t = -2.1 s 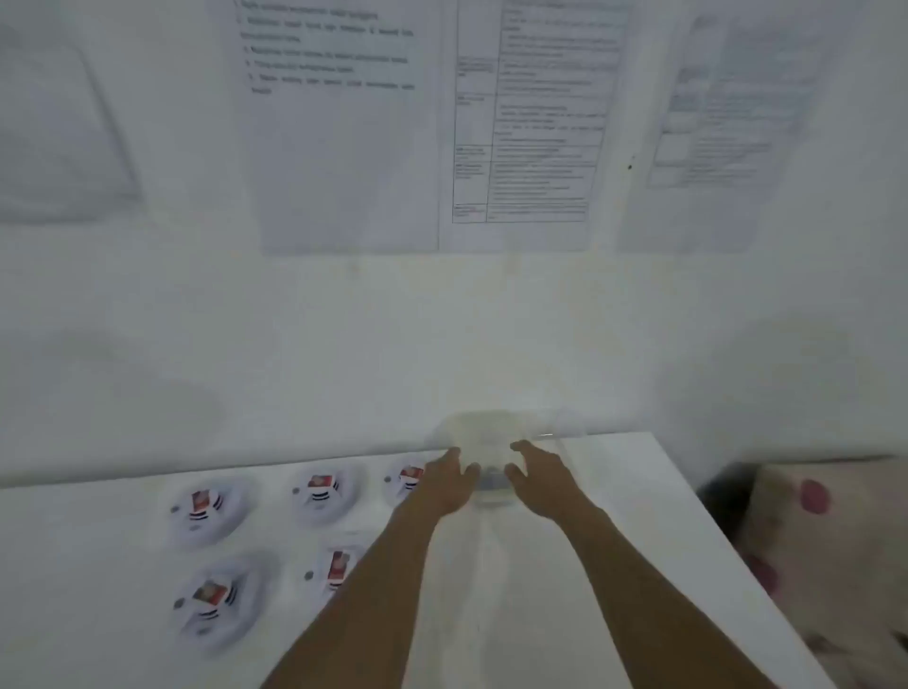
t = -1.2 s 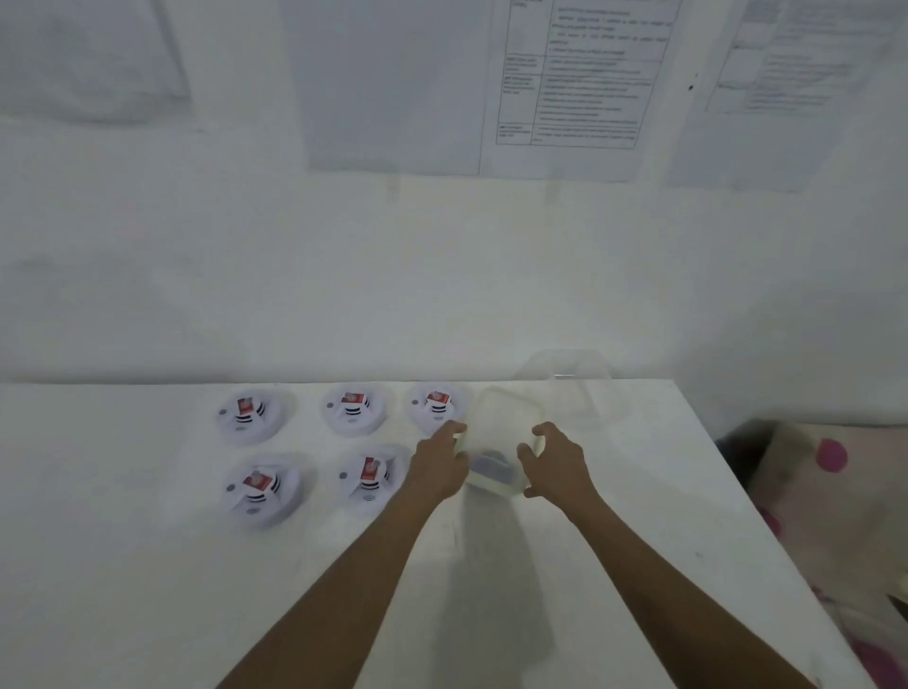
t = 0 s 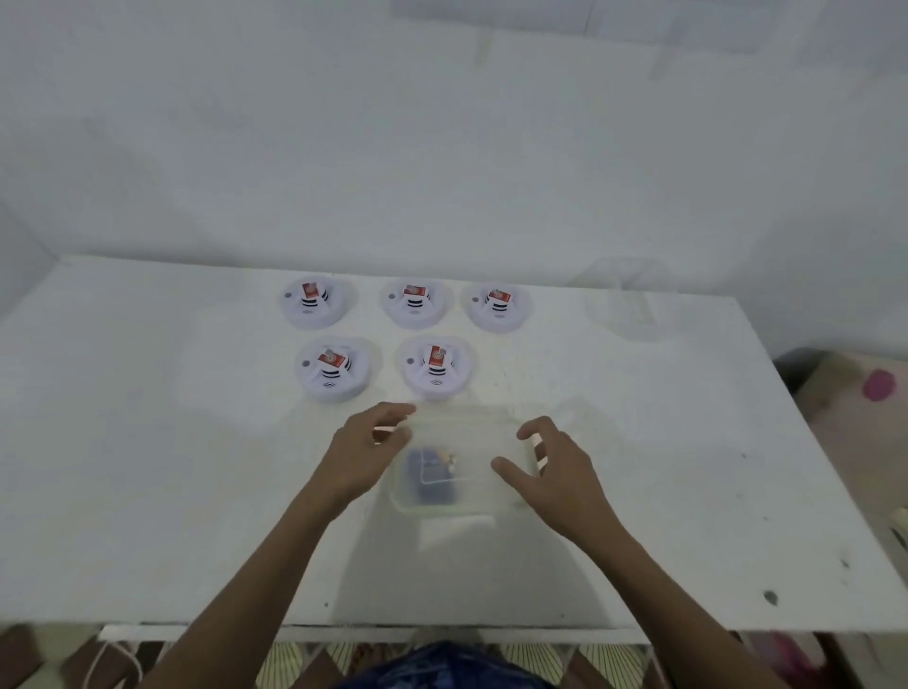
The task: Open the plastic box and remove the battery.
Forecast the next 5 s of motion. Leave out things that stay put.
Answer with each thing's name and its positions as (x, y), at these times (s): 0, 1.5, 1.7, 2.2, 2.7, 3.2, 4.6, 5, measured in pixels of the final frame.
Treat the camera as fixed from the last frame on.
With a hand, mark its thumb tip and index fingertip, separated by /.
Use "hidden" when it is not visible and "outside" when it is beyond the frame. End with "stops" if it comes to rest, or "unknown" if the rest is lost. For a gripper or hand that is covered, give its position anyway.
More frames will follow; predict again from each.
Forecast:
clear plastic box: (463, 466) (449, 479) (448, 483) (446, 485) (445, 486) (446, 485) (451, 486) (509, 443)
clear lid with green rim: (463, 460) (449, 474) (448, 480) (446, 483) (445, 485) (446, 482) (499, 453) (589, 424)
left hand: (407, 427)/(417, 410) (387, 428)/(384, 457) (376, 437)/(374, 426) (406, 467)/(409, 453) (408, 468)/(415, 471) (398, 467)/(399, 474) (420, 473)/(420, 453) (486, 429)/(490, 415)
right hand: (495, 458)/(518, 435) (499, 464)/(509, 420) (490, 480)/(491, 465) (480, 475)/(474, 482) (480, 475)/(467, 480) (491, 471)/(494, 479) (538, 458)/(536, 430) (626, 433)/(622, 399)

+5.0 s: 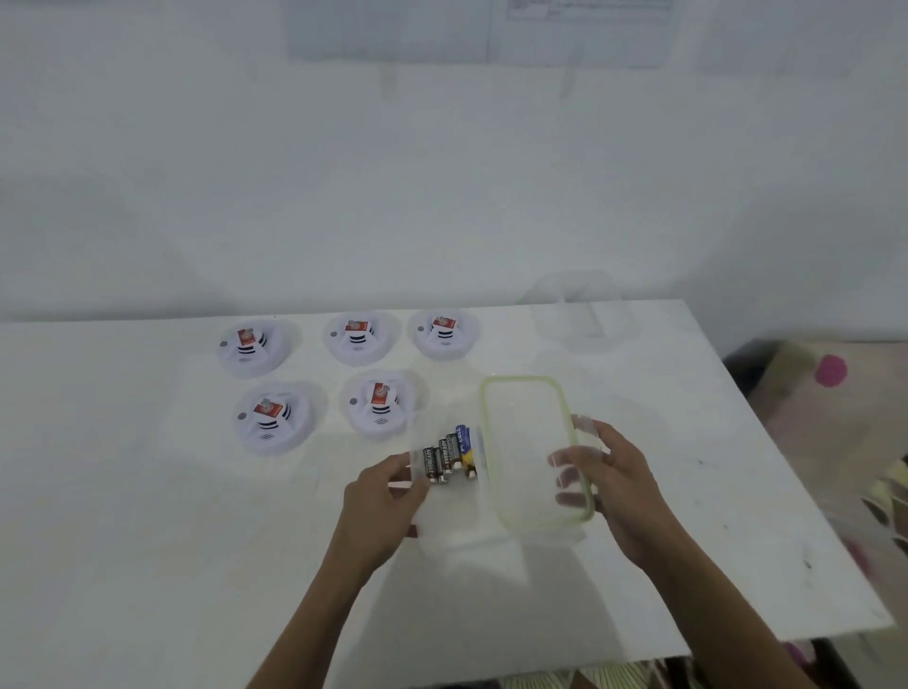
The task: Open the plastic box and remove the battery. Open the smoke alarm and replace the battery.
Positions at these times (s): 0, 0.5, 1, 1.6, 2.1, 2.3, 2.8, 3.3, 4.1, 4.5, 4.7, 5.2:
clear plastic box: (454, 480) (522, 373) (527, 333) (524, 314) stops
clear lid with green rim: (533, 452) (658, 351) (682, 322) (655, 327) stops
round white smoke alarm: (379, 402) (379, 402) (379, 402) (379, 402) (379, 402) (379, 402) (379, 402) (387, 400) (377, 413) (368, 422) (369, 428) (365, 441)
white mounting plate: hidden hidden hidden hidden hidden hidden hidden hidden hidden (356, 416) (359, 422) (349, 440)
left hand: (427, 469)/(430, 454) (496, 363)/(490, 353) (508, 327)/(497, 320) (503, 309)/(493, 306) (509, 291)/(493, 286) (492, 292)/(489, 287) (401, 353)/(398, 342) (378, 385)/(371, 382) (368, 370)/(379, 371) (328, 388)/(374, 389) (330, 396)/(378, 392) (324, 412)/(375, 408)
right hand: (571, 458)/(565, 422) (690, 358)/(694, 332) (712, 325)/(711, 306) (687, 321)/(701, 317) (685, 301)/(695, 296) (658, 288)/(661, 279) (523, 324)/(519, 311) (414, 398)/(416, 390) (403, 400)/(395, 378) (353, 426)/(391, 393) (339, 435)/(399, 392) (333, 455)/(390, 404)

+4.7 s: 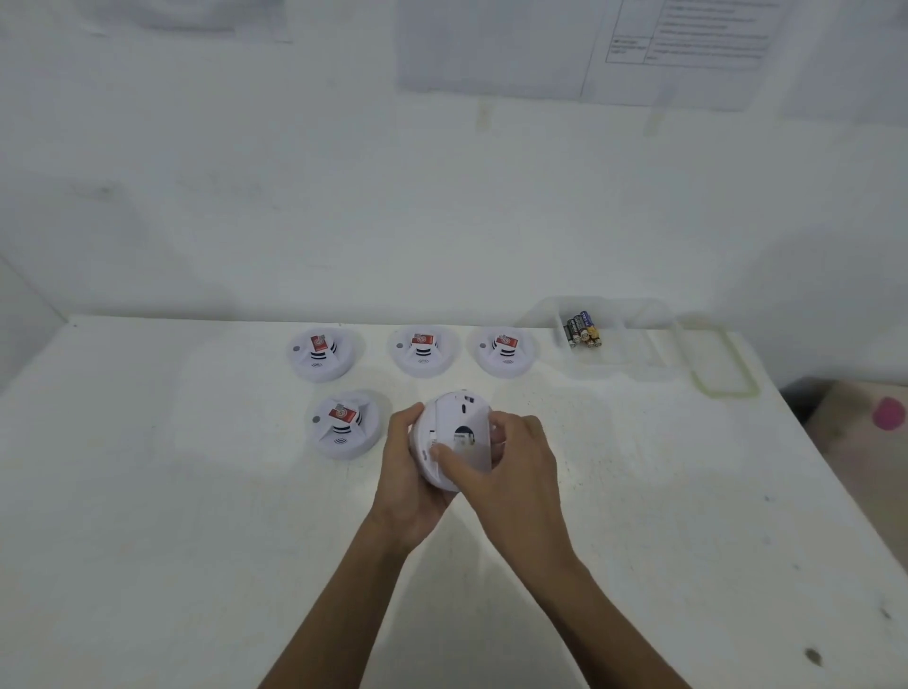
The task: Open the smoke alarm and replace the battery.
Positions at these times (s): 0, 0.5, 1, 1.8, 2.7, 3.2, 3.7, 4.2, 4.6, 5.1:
round white smoke alarm: (453, 440) (449, 455) (434, 457) (430, 458) (436, 458) (436, 459) (439, 460) (434, 461) (434, 469) (444, 474)
white mounting plate: (464, 435) (458, 450) (493, 445) (532, 496) (553, 518) stops
left hand: (420, 407)/(467, 406) (414, 422)/(465, 422) (405, 424)/(453, 419) (408, 425)/(458, 415) (404, 430)/(451, 414) (406, 428)/(452, 410) (408, 433)/(454, 413) (402, 430)/(445, 416) (399, 429)/(441, 426) (409, 433)/(452, 434)
right hand: (436, 446)/(487, 408) (429, 465)/(481, 419) (484, 430)/(504, 451) (513, 504)/(538, 492) (458, 454)/(464, 447) (453, 443)/(467, 433) (454, 433)/(473, 442) (473, 430)/(457, 422) (434, 437)/(418, 428) (439, 445)/(406, 431)

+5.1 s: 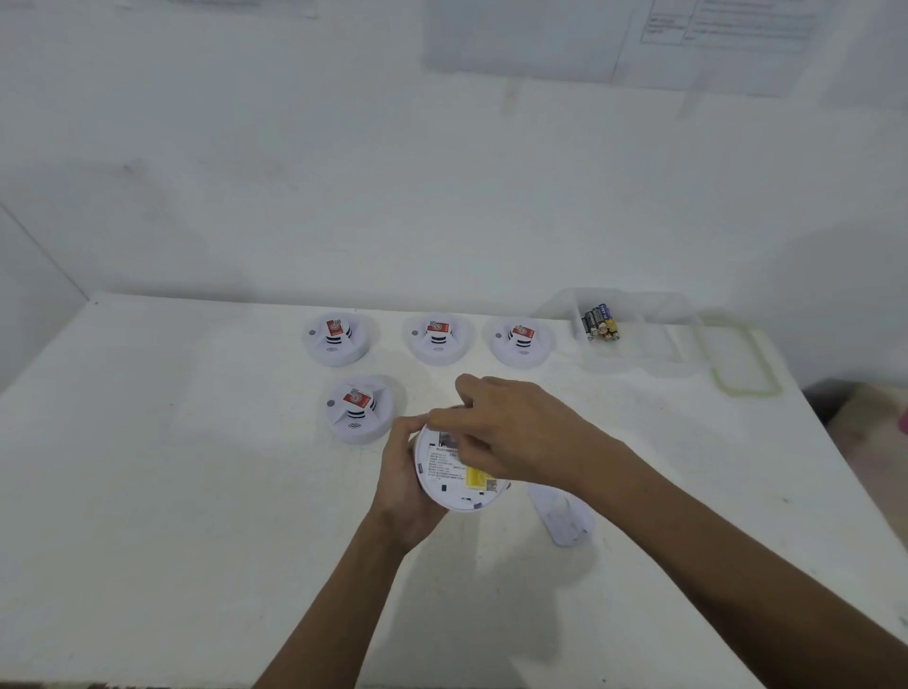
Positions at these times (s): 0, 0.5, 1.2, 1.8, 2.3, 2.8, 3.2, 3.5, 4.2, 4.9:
round white smoke alarm: (460, 462) (452, 451) (465, 443) (562, 411) (572, 393) (572, 389) (561, 387) (551, 388) (542, 392) (543, 400)
black AA battery: hidden hidden (562, 395) (680, 329) (663, 362) stops
black AA battery: (450, 421) (458, 418) (557, 387) (683, 322) (664, 350) (671, 360) stops
blue and yellow AA battery: hidden hidden hidden hidden hidden hidden hidden hidden (617, 309) (612, 364)
left hand: (425, 420)/(468, 422) (419, 414)/(459, 418) (440, 408)/(492, 406) (542, 380)/(585, 377) (561, 366)/(586, 363) (565, 363)/(586, 361) (551, 359)/(574, 357) (536, 359)/(562, 356) (521, 366)/(553, 359) (531, 371)/(556, 367)
right hand: (456, 433)/(423, 418) (452, 420)/(450, 409) (549, 402)/(528, 402) (690, 330)/(673, 327) (675, 353)/(659, 357) (673, 314)/(654, 311) (626, 315)/(613, 302) (612, 326)/(592, 309) (626, 299)/(615, 297) (633, 325)/(628, 317)

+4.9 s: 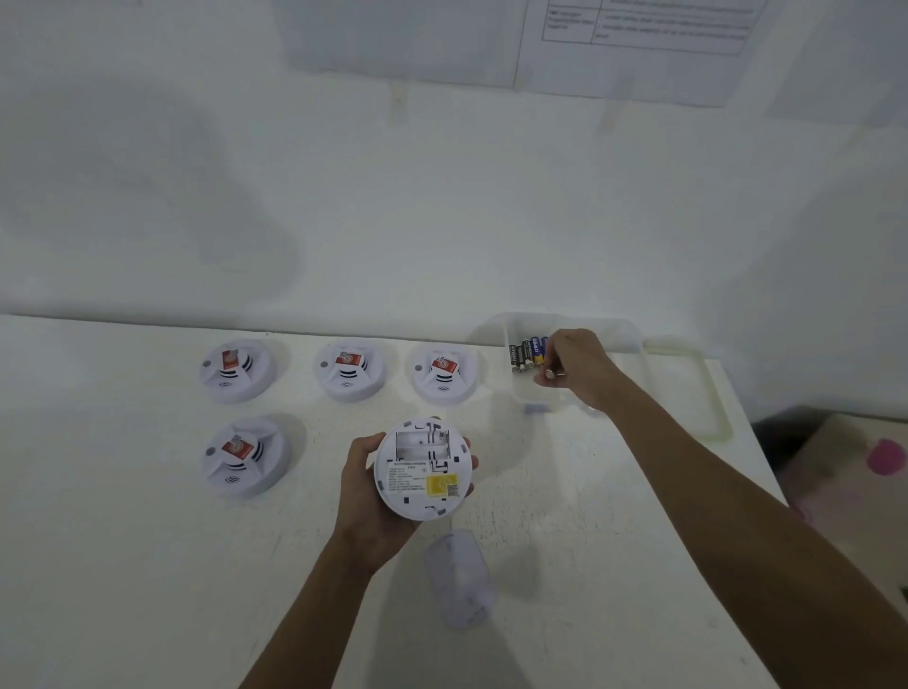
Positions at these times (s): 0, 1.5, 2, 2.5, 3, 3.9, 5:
round white smoke alarm: (423, 469) (396, 465) (386, 469) (369, 484) (354, 500) (334, 499) (340, 484)
blue and yellow AA battery: (535, 408) hidden (536, 353) (373, 441) (339, 474) (329, 467) (329, 454)
black AA battery: (555, 374) hidden (559, 358) (431, 448) (422, 450) (404, 455) (378, 443)
left hand: (404, 438)/(449, 424) (375, 433)/(428, 421) (360, 433)/(417, 426) (342, 446)/(383, 445) (321, 457)/(363, 456) (308, 457)/(342, 462) (311, 447)/(346, 449)
right hand: (561, 363)/(552, 356) (527, 397)/(540, 380) (535, 355)/(530, 349) (393, 435)/(382, 428) (347, 476)/(329, 457) (375, 459)/(375, 422) (359, 437)/(383, 434)

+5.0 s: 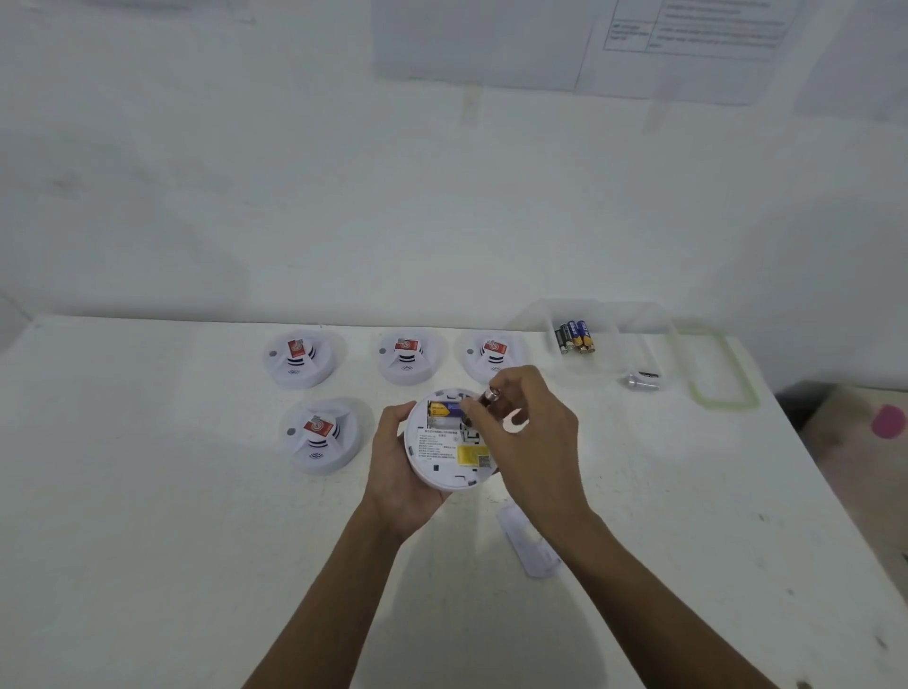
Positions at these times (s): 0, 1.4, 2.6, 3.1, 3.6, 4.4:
white mounting plate: (529, 540) (529, 540) (526, 466) (483, 425) (458, 440) (455, 438)
black AA battery: (484, 401) (446, 420) (446, 433) (442, 432) hidden hidden
right hand: (466, 396)/(488, 392) (497, 428)/(490, 407) (516, 475)/(540, 478) (449, 441)/(483, 407) (425, 465)/(459, 426) (450, 436)/(463, 416)

